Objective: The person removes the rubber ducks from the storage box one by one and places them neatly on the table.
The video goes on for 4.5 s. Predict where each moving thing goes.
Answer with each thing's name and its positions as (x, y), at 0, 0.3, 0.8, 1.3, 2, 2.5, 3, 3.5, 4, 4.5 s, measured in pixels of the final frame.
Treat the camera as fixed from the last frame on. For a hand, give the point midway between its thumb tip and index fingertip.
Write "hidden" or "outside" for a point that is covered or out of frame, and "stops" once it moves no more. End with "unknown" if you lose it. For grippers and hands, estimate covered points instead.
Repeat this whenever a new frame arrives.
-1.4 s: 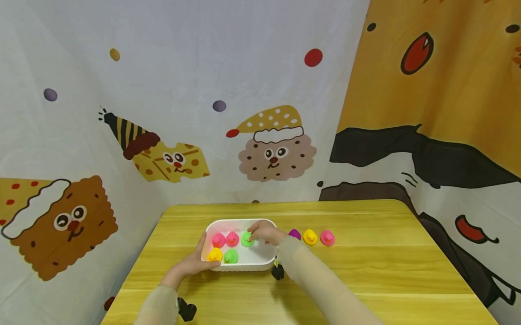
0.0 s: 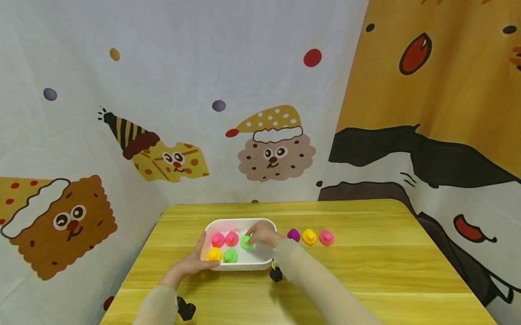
green rubber duck: (247, 242) (247, 243) (246, 241) (244, 239) (249, 234) (260, 229) (284, 224) (308, 221) (327, 221) (341, 226)
right hand: (248, 242) (247, 242) (246, 240) (245, 238) (250, 233) (262, 228) (288, 224) (312, 220) (331, 221) (345, 226)

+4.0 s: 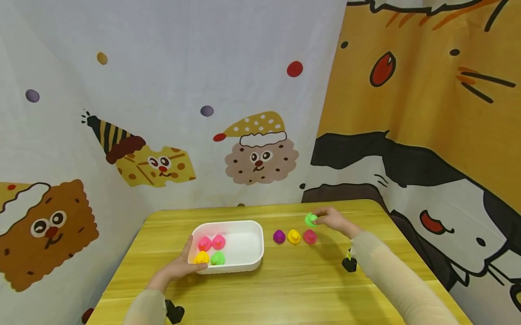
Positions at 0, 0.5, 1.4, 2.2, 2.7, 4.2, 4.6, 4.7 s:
green rubber duck: (311, 219) (323, 223) (327, 233) stops
right hand: (314, 219) (326, 224) (331, 233) (329, 234) (329, 234) (230, 238) (220, 247) (220, 248)

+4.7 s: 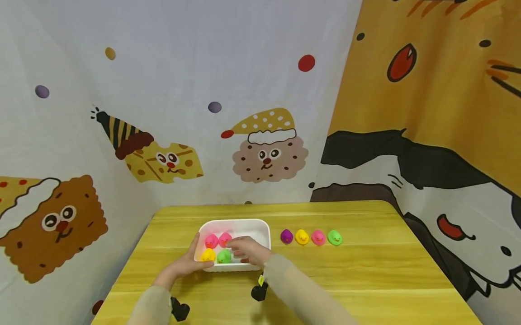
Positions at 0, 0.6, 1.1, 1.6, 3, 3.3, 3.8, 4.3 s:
green rubber duck: (224, 256) (224, 256) (225, 259) (225, 259) (225, 248) (229, 241) (239, 237) (251, 232)
right hand: (226, 247) (221, 254) (219, 259) (220, 260) (226, 245) (229, 239) (238, 235) (251, 230)

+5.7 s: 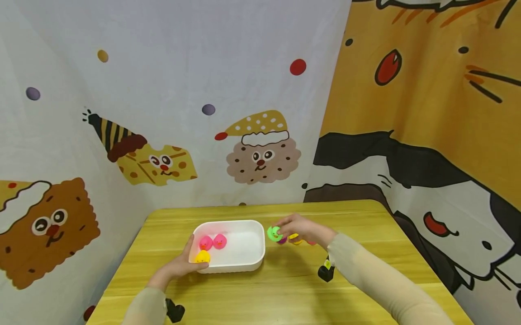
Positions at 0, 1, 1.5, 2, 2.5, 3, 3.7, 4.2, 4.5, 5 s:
green rubber duck: (274, 234) (283, 246) (282, 253) stops
right hand: (275, 231) (285, 245) (284, 252) (286, 254) (282, 255) (282, 255) (284, 255) (285, 253) (287, 248) (271, 228)

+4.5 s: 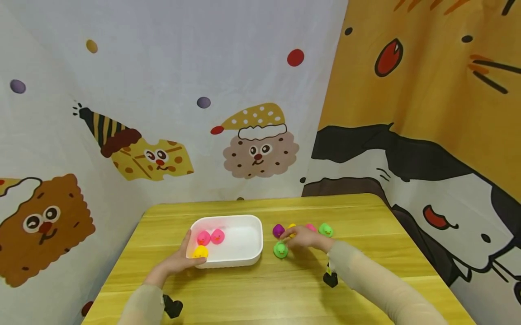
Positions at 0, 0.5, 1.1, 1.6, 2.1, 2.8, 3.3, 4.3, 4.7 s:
right hand: (285, 244) (268, 224) (233, 219) (224, 223) (218, 231) (217, 234) stops

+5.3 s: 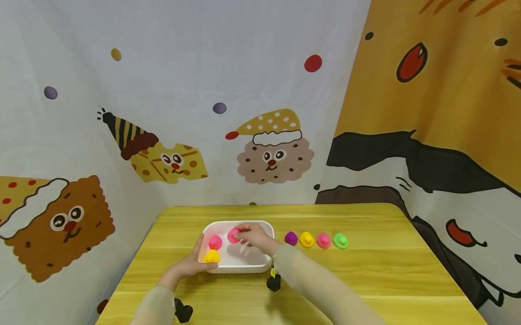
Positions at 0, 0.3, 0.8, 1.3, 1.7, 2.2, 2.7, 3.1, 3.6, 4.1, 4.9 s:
pink rubber duck: (234, 236) (240, 234) (250, 230) (261, 227) (270, 229) (284, 231) (297, 237) (304, 245) (310, 252) (309, 258) (310, 260)
right hand: (233, 234) (240, 233) (250, 228) (261, 226) (271, 226) (286, 228) (300, 235) (307, 242) (313, 250) (313, 255) (313, 257)

